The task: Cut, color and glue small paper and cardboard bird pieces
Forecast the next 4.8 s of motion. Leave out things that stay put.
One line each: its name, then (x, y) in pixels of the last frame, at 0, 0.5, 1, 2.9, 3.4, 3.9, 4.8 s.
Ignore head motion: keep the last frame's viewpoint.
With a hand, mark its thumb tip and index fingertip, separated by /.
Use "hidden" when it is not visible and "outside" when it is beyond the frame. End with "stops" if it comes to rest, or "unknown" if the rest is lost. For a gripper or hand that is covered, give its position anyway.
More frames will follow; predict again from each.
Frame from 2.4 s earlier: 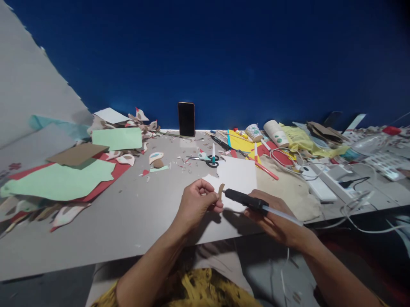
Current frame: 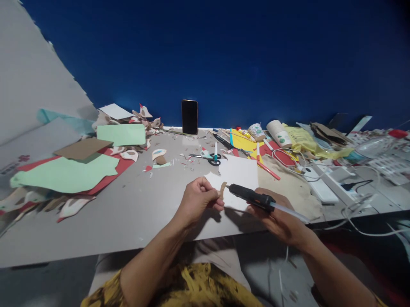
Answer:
black hot glue gun: (253, 198) (254, 189) (276, 187) hidden hidden hidden hidden
curved brown cardboard strip: (222, 189) (185, 185) (183, 190) stops
teal and white marker: (216, 154) (216, 154) (216, 154) (216, 154) (216, 154) (216, 154) (230, 151)
left hand: (222, 193)/(210, 191) (181, 190)/(175, 192) (179, 191)/(174, 195) (152, 165)/(152, 167) (157, 159)/(162, 164) (159, 170)/(159, 178) (158, 172)/(158, 178)
right hand: (250, 206)/(254, 212) (253, 197)/(255, 196) (274, 194)/(273, 185) unknown

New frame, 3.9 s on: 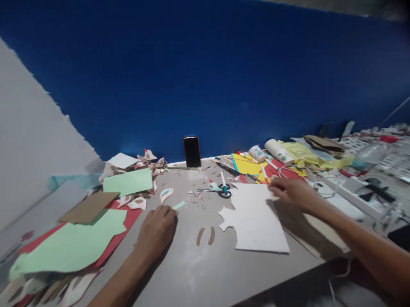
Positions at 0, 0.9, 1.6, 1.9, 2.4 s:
teal and white marker: (224, 185) (240, 179) hidden hidden hidden
left hand: (173, 216)/(174, 223) (172, 218)/(172, 224) (176, 218)/(176, 223) (177, 219)/(179, 225) (134, 203)/(141, 204)
right hand: (266, 189)/(264, 192) (244, 176)/(252, 180) (241, 184)/(241, 185) (245, 177)/(244, 179) (240, 181)/(239, 182)

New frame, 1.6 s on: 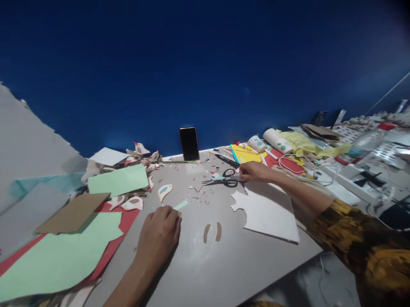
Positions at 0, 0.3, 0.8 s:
left hand: (178, 216)/(178, 221) (180, 218)/(182, 223) (128, 204)/(136, 204)
right hand: (243, 176)/(243, 177) (247, 169)/(245, 170) (243, 173)/(241, 174)

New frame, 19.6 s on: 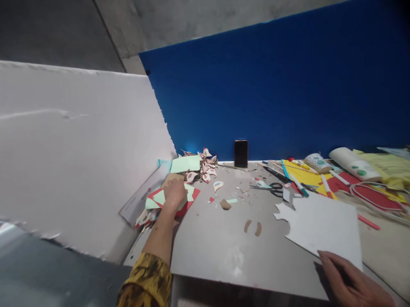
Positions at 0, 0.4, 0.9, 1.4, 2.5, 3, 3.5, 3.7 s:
teal and white marker: (299, 185) (299, 185) (299, 185) (299, 185) (286, 178) (271, 198) (272, 203) (271, 204)
large light green cut paper sheet: (164, 197) (168, 196) (177, 195) stops
left hand: (185, 188)/(182, 184) (193, 181)/(191, 178) (225, 200)/(222, 198) (227, 200)/(226, 192) (212, 188)/(215, 186) (225, 199)/(225, 202) (227, 201)/(225, 204) (223, 196)/(223, 203)
right hand: (322, 260)/(319, 257) (322, 254)/(319, 255) (318, 251)/(319, 237) (323, 249)/(322, 242) (295, 179)/(290, 178) (275, 190)/(268, 189) (274, 195)/(269, 196) (273, 196)/(270, 198)

